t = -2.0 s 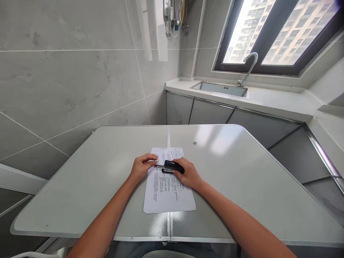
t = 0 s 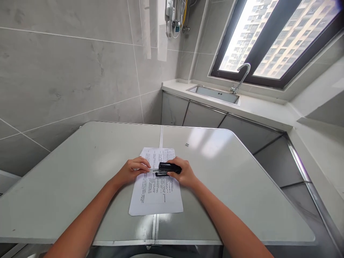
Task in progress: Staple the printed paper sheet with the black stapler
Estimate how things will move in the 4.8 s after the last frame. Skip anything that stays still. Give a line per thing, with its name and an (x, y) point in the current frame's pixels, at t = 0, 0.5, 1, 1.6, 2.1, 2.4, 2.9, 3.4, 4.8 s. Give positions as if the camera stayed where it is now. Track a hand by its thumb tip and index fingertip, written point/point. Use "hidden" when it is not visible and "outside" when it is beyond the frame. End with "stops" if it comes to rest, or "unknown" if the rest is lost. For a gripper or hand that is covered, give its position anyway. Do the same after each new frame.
black stapler with orange button: (169, 169) (174, 159) (182, 163) (178, 162) (178, 162) (176, 161) (186, 150) (165, 167) (175, 174)
printed paper sheet: (156, 181) (156, 181) (156, 181) (156, 181) (156, 181) (156, 181) (156, 181) (169, 184) (177, 192)
left hand: (148, 171)/(149, 174) (156, 171)/(157, 165) (159, 180)/(161, 165) (158, 184)/(162, 169) (158, 183)/(161, 170) (157, 183)/(161, 170) (152, 167)/(155, 160) (138, 154)/(140, 155) (149, 163)/(153, 159)
right hand: (168, 172)/(166, 165) (173, 163)/(173, 156) (179, 168)/(177, 160) (178, 163)/(171, 157) (178, 163)/(170, 159) (178, 164)/(170, 159) (188, 155)/(187, 149) (172, 172)/(168, 167) (166, 156)/(163, 150)

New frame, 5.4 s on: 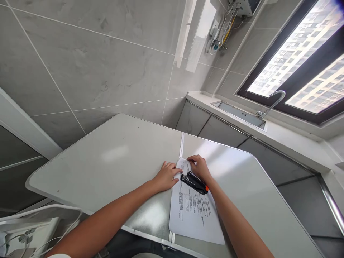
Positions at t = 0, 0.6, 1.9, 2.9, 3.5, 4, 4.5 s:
black stapler with orange button: (195, 183) (195, 183) (157, 163) (160, 165) stops
printed paper sheet: (195, 201) (191, 200) (153, 178) (152, 178) (152, 178) (151, 178) (159, 180)
left hand: (178, 179)/(183, 172) (173, 175)/(179, 174) (146, 149)/(146, 149) (147, 148)/(148, 145) (149, 147)/(151, 144) (147, 147)/(151, 148) (154, 150)/(156, 148)
right hand: (192, 160)/(187, 160) (176, 143)/(173, 142) (157, 169)/(157, 164) (223, 171)/(226, 176) (194, 168)/(193, 170) (175, 167)/(174, 165) (178, 170)/(174, 172)

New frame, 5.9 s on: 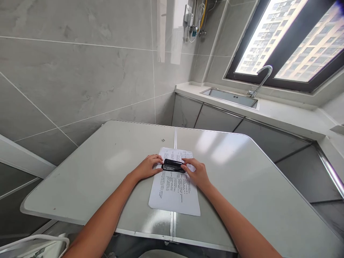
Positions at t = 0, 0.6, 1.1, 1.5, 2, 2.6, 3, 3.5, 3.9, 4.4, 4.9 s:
black stapler with orange button: (174, 166) (174, 166) (175, 162) (175, 161) (175, 170) (177, 169) (177, 169) (177, 169) (176, 169) (175, 168) (181, 172)
small strip of staples: (163, 140) (163, 140) (163, 140) (163, 140) (163, 140) (163, 140) (159, 146) (153, 157) hidden hidden hidden
small strip of staples: hidden hidden hidden hidden hidden (186, 144) (197, 143) stops
left hand: (163, 170)/(164, 166) (163, 171)/(164, 167) (156, 149)/(167, 153) (161, 157)/(165, 156) (160, 154)/(166, 159) (161, 149)/(163, 147) (161, 143)/(164, 144) (156, 157)/(158, 154) (164, 164)/(166, 164) (166, 165)/(168, 164) (165, 173)/(166, 175)
right hand: (183, 166)/(182, 165) (176, 169)/(176, 160) (180, 167)/(172, 163) (179, 168)/(170, 165) (173, 167)/(175, 159) (186, 145)/(187, 145) (196, 144)/(197, 143) (190, 157)/(188, 157) (180, 164)/(181, 158) (176, 170)/(174, 165) (180, 175)/(178, 169)

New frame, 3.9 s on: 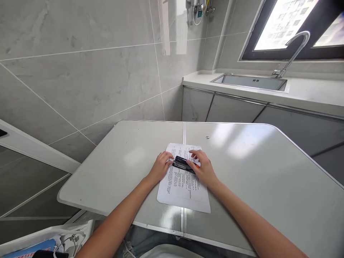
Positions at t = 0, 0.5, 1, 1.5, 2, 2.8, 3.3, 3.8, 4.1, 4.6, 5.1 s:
black stapler with orange button: (184, 165) (183, 164) (189, 169) (187, 170) (223, 165) (212, 161) (211, 161) (215, 158) (221, 151) (186, 166) (218, 173)
printed paper sheet: (184, 177) (184, 177) (184, 177) (184, 177) (184, 177) (184, 177) (184, 177) (184, 177) (184, 177) (192, 178) (222, 187)
left hand: (172, 160)/(174, 160) (174, 161)/(176, 160) (173, 170)/(174, 172) (176, 172)/(173, 165) (180, 180)/(183, 168) (180, 181)/(182, 169) (180, 182)/(182, 170) (179, 182)/(182, 170) (175, 167)/(177, 161) (161, 155)/(162, 157) (157, 150)/(159, 154)
right hand: (188, 160)/(189, 154) (184, 166)/(182, 161) (188, 172)/(186, 166) (186, 174)/(183, 166) (220, 168)/(217, 163) (213, 162)/(203, 155) (214, 162)/(202, 156) (220, 163)/(210, 152) (222, 155)/(221, 145) (190, 168)/(181, 158) (225, 165)/(222, 153)

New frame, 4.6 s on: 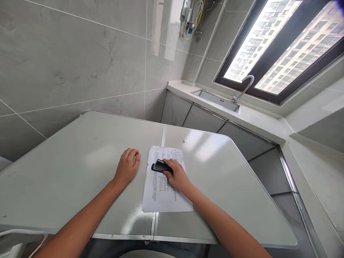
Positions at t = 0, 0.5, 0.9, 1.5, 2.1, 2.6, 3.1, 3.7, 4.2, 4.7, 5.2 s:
black stapler with orange button: (162, 168) (189, 174) (189, 174) (189, 174) (183, 180) (172, 180) (139, 171) (130, 172) stops
printed paper sheet: (167, 179) (191, 187) (191, 187) (191, 187) (190, 193) (179, 195) (141, 189) (130, 186) stops
small strip of staples: (183, 141) (183, 141) (183, 141) (183, 141) (183, 141) (183, 141) (183, 141) (180, 141) (178, 142) (139, 135) (140, 137)
left hand: (139, 155)/(140, 158) (136, 150)/(137, 155) (111, 144)/(115, 147) (113, 143)/(116, 147) (112, 144)/(117, 147) (114, 144)/(118, 147) (100, 138)/(99, 152) (99, 141)/(95, 153) (99, 142)/(95, 153) (101, 142)/(97, 153) (106, 142)/(101, 151)
right hand: (167, 170)/(160, 160) (197, 167)/(195, 156) (209, 160)/(211, 161) (209, 160)/(209, 160) (183, 187)/(175, 177) (172, 187)/(166, 176) (134, 178)/(132, 169) (172, 143)/(169, 141) (177, 142)/(173, 140) (141, 138)/(139, 135) (148, 157)/(151, 154)

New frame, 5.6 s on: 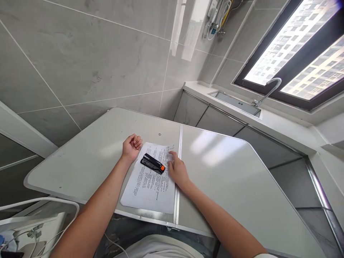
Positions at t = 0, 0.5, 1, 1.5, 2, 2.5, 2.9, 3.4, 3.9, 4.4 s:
black stapler with orange button: (153, 164) (153, 164) (153, 164) (175, 165) (176, 165) (176, 164) (177, 162) (184, 165) (180, 170) (179, 171)
printed paper sheet: (152, 177) (167, 177) (177, 176) stops
left hand: (137, 135)/(132, 143) (147, 140)/(143, 147) (162, 159)/(160, 160) (164, 171)/(163, 161) (164, 169)/(161, 165) (163, 171)/(161, 165) (159, 143)/(168, 148) (158, 147)/(160, 143) (161, 145)/(163, 141) (165, 151)/(168, 144)
right hand: (171, 162)/(169, 154) (184, 162)/(181, 163) (194, 159)/(190, 160) (183, 167)/(179, 161) (191, 162)/(190, 171) (177, 167)/(177, 160) (182, 170)/(176, 165) (183, 166)/(183, 161) (178, 157)/(174, 157) (166, 152)/(157, 151)

